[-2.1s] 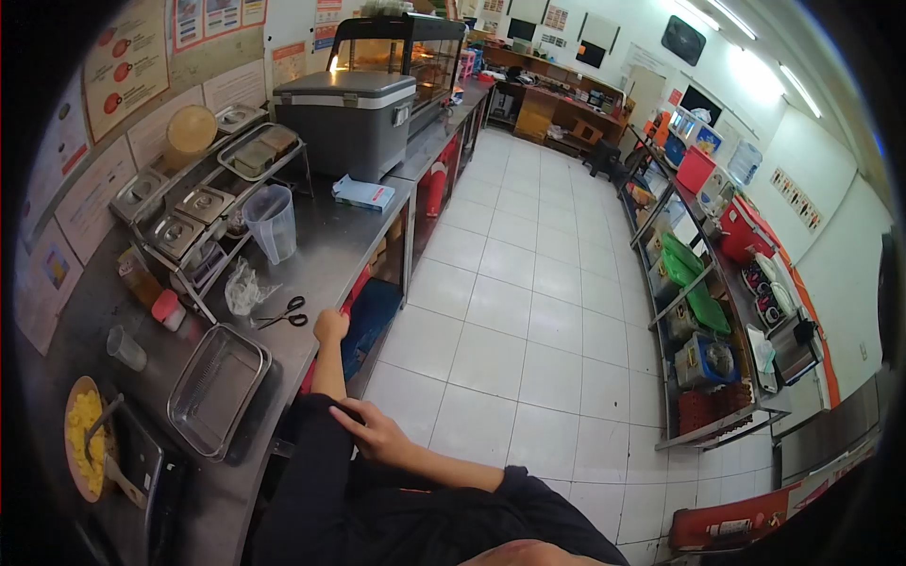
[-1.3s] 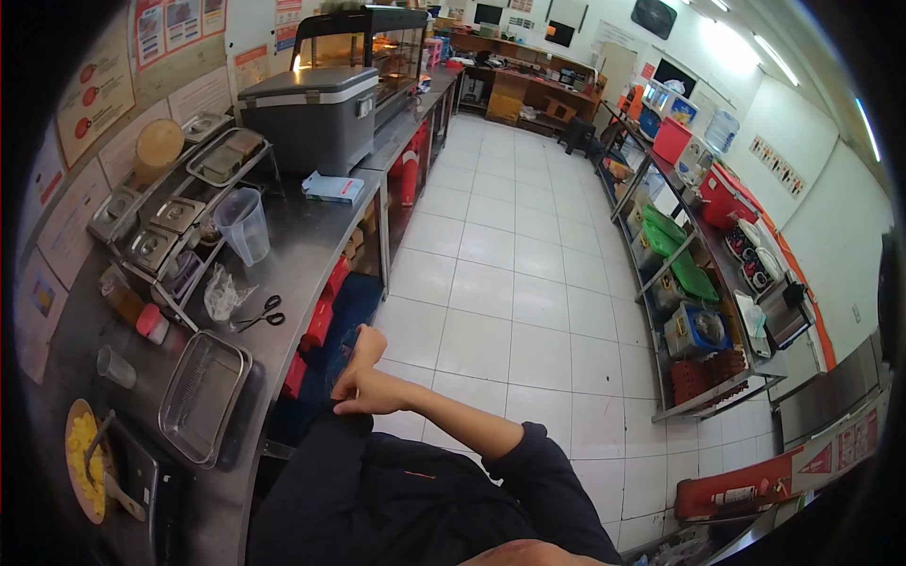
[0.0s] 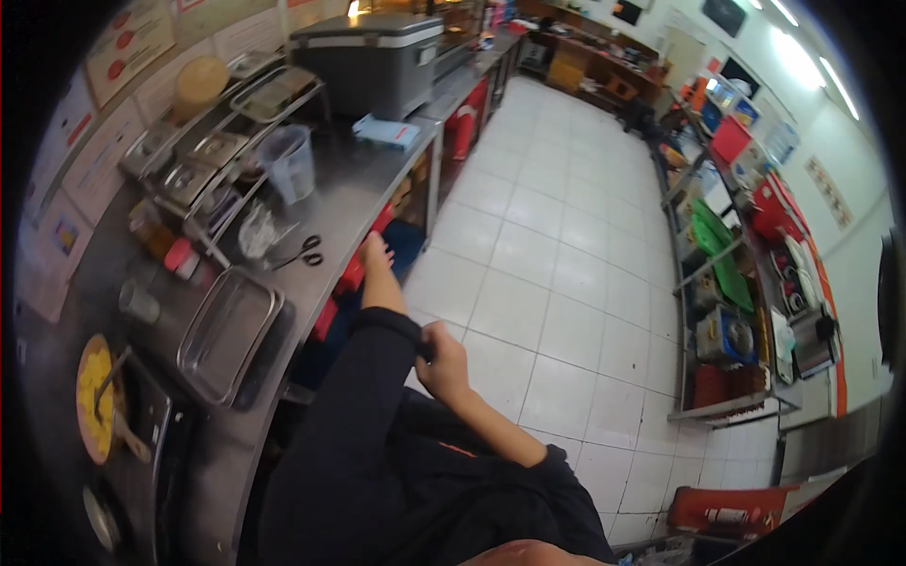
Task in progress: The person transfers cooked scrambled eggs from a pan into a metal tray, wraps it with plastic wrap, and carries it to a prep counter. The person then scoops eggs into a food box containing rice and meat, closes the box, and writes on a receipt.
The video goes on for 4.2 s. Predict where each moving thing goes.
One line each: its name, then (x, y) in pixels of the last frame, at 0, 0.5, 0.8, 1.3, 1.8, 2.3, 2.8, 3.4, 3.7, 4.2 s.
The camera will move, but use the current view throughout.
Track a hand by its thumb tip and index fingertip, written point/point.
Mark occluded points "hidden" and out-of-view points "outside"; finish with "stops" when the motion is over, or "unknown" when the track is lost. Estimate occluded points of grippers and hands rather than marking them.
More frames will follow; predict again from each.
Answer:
left hand: (374, 234)/(380, 241) (443, 235)/(441, 237) (581, 433)/(560, 424) (573, 412)/(586, 399) (575, 414)/(572, 406) (519, 385)/(534, 374) (196, 464)/(204, 459) (87, 465)/(77, 455) (81, 443)/(64, 411) (89, 378)/(85, 376)
right hand: (421, 351)/(424, 335) (402, 410)/(407, 408) (508, 371)/(509, 371) (569, 318)/(564, 319) (556, 339)/(558, 342) (460, 292)/(457, 295) (118, 366)/(123, 354) (79, 397)/(74, 386) (71, 418)/(65, 408) (69, 396)/(69, 388)

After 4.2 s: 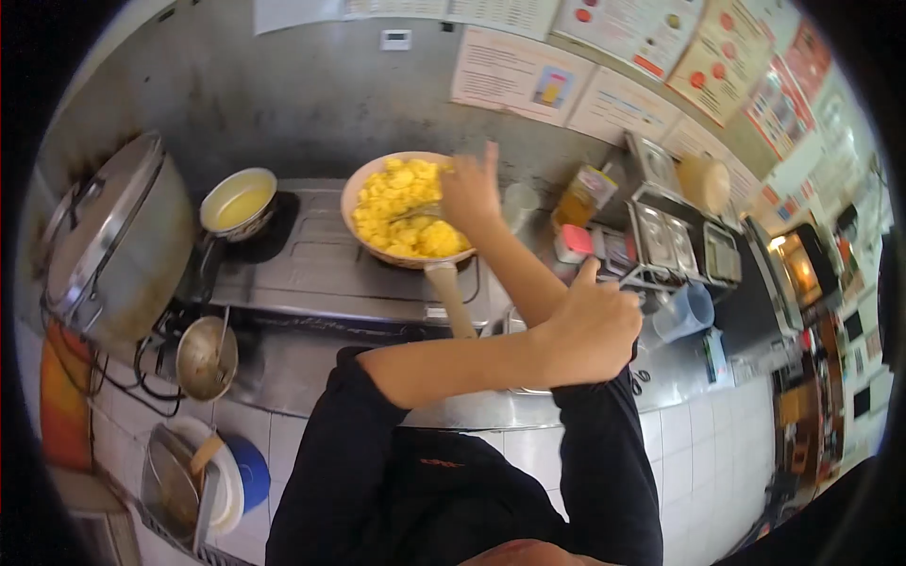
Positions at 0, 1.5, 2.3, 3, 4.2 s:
gray slotted spatula: (422, 212) (461, 154) (447, 202) (466, 197) (447, 143)
left hand: (625, 353)/(613, 331) (411, 310)/(424, 319) (403, 310)/(413, 318) (404, 309)/(412, 317) (410, 317)/(413, 325)
right hand: (447, 187)/(452, 181) (479, 152)/(485, 151) (516, 225)/(493, 207) (538, 214)/(506, 196) (493, 141)/(485, 138)

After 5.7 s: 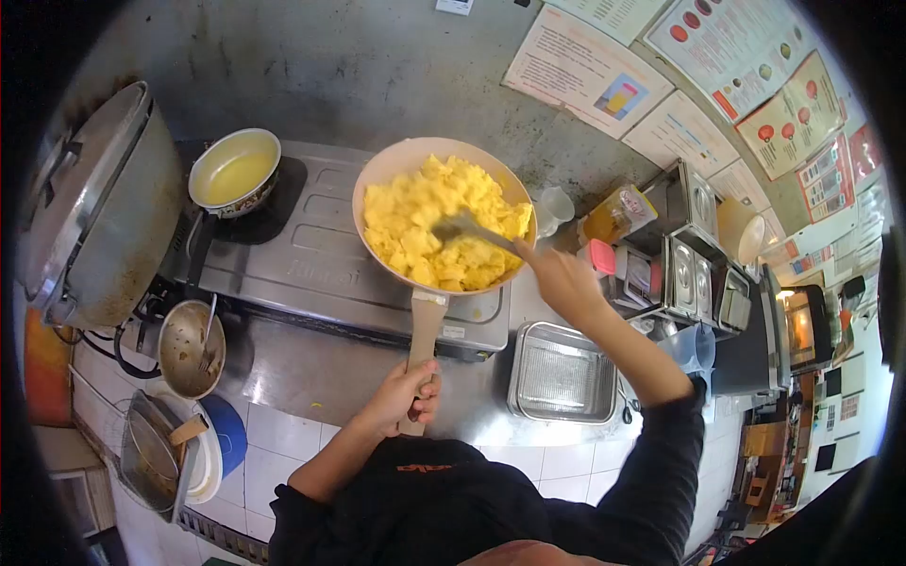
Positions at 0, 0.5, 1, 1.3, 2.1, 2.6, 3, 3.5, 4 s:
gray slotted spatula: (484, 235) (532, 234) (543, 232) (490, 219) (504, 188) (506, 230) (517, 248) (512, 255) (545, 204)
scrambled eggs: (443, 222) (440, 220) (442, 221) (429, 216) (426, 213) (428, 226) (431, 227) (427, 226) (431, 218)
left hand: (435, 361)/(439, 368) (435, 361)/(433, 371) (434, 361)/(438, 368) (442, 364)/(439, 372) (437, 368)/(431, 374) (430, 362)/(431, 369) (428, 362)/(432, 369) (419, 360)/(420, 370) (420, 360)/(422, 366)
right hand: (541, 267)/(518, 238) (608, 264)/(590, 247) (615, 255)/(603, 244) (552, 249)/(539, 232) (519, 188)/(528, 194) (567, 276)/(553, 249) (591, 300)/(566, 272) (572, 285)/(543, 260) (618, 252)/(597, 213)

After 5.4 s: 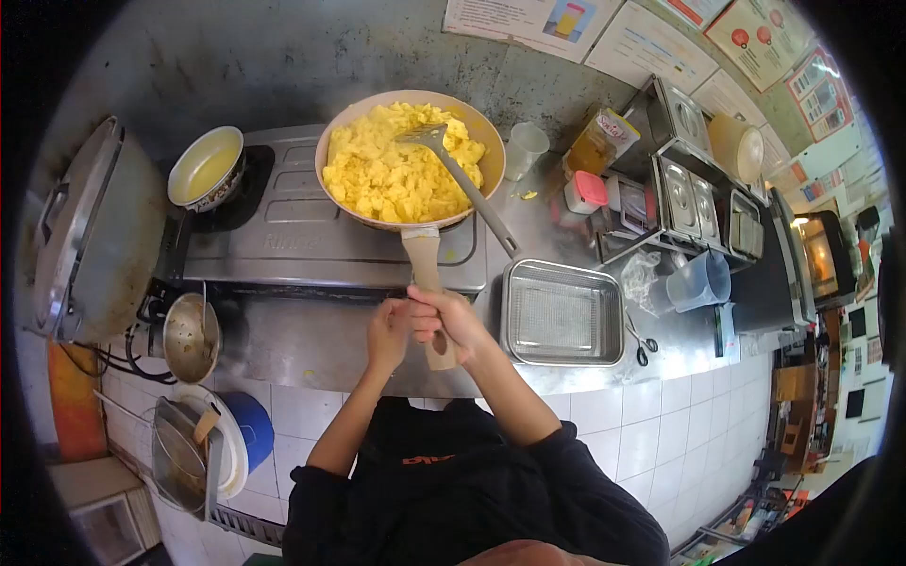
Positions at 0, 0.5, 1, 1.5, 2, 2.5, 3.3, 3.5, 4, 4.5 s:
beige frying pan: (411, 161) (497, 248) (606, 385) (619, 389) (636, 382) (647, 359) (700, 372) (705, 370) (712, 358) (714, 355)
gray slotted spatula: (462, 180) (462, 180) (462, 180) (462, 180) (462, 180) (540, 234) (541, 252) (526, 253) (527, 232) (503, 251)
scrambled eggs: (402, 163) (490, 253) (601, 386) (615, 390) (633, 381) (646, 361) (700, 368) (706, 364) (714, 351) (715, 347)
left hand: (409, 304)/(415, 304) (548, 369)/(547, 354) (604, 462)/(604, 450) (611, 450)/(613, 442) (631, 436)/(627, 428) (637, 481)/(628, 435) (691, 421)/(684, 431) (700, 413)/(692, 426) (715, 390)/(705, 403) (718, 382)/(707, 396)
right hand: (414, 285)/(424, 298) (543, 388)/(544, 383) (600, 478)/(602, 475) (608, 463)/(614, 463) (673, 330)/(676, 313) (630, 281)/(632, 270) (673, 290)/(669, 280) (648, 280)/(649, 269) (685, 268)/(682, 257) (635, 266)/(632, 255)

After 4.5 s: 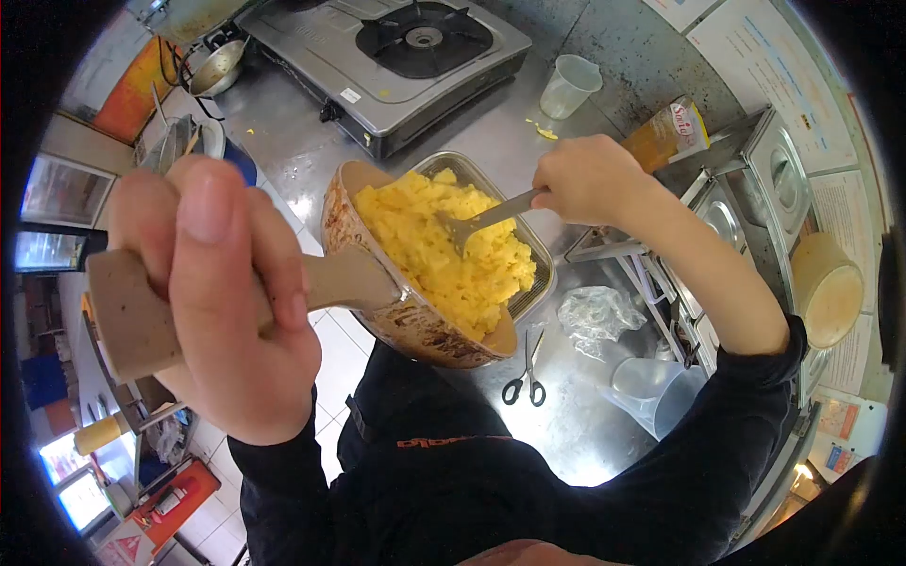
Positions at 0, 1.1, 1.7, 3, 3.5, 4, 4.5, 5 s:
beige frying pan: (415, 267) (457, 258) (542, 231) (566, 226) (577, 226) (584, 239) (530, 260) (508, 257)
gray slotted spatula: (490, 216) (492, 207) (492, 287) (444, 197) (505, 201) (470, 238) (441, 285) (472, 269)
scrambled eggs: (444, 250) (450, 251) (445, 242) (464, 250) (466, 250) (466, 245) (446, 242) (457, 244)
left hand: (198, 182)/(207, 269) (224, 221)/(267, 239) (288, 159)/(302, 199) (440, 135)/(391, 186) (468, 131)/(419, 193) (417, 223)/(428, 123) (155, 251)/(197, 207) (210, 11)/(157, 108)
right hand: (542, 200)/(553, 191) (558, 205)/(556, 199) (573, 265)/(574, 256) (535, 198)/(528, 195) (602, 219)/(592, 209) (561, 229)/(559, 221) (565, 259)/(561, 245) (583, 244)/(574, 232)

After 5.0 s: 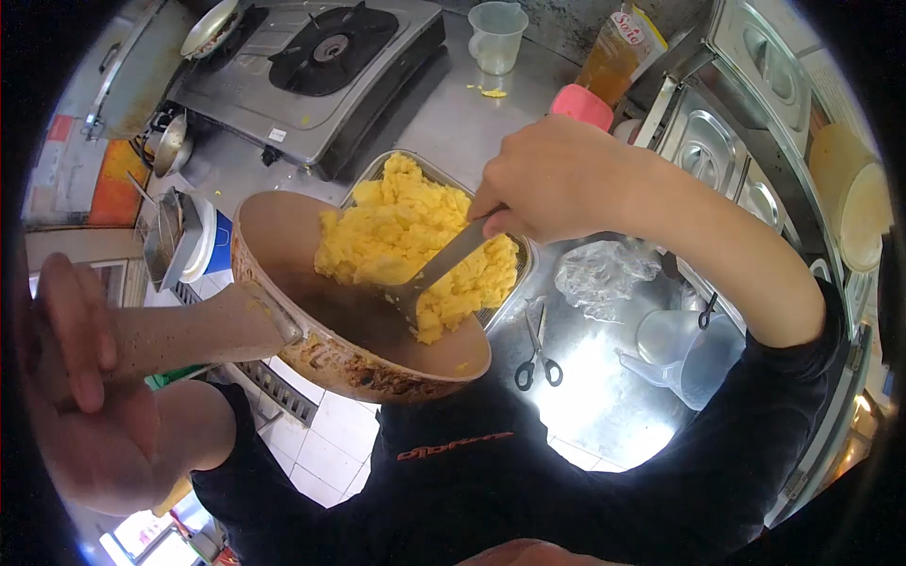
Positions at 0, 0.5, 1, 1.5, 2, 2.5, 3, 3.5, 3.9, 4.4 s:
beige frying pan: (357, 300) (359, 281) (423, 262) (438, 267) (358, 309) (357, 352) (298, 387) (247, 437) (213, 461) (83, 287)
gray slotted spatula: (442, 263) (475, 265) (464, 257) (382, 209) (405, 238) (390, 286) (441, 243) (403, 244) (404, 248) (402, 293)
scrambled eggs: (411, 248) (414, 243) (416, 244) (424, 276) (424, 258) stops
right hand: (500, 227)/(492, 214) (560, 238)/(551, 221) (518, 234)/(530, 219) (441, 197)/(452, 177) (478, 226)/(475, 217) (457, 234)/(448, 220) (506, 195)/(490, 180) (467, 197)/(455, 182) (468, 195)/(454, 184) (493, 290)/(489, 259)

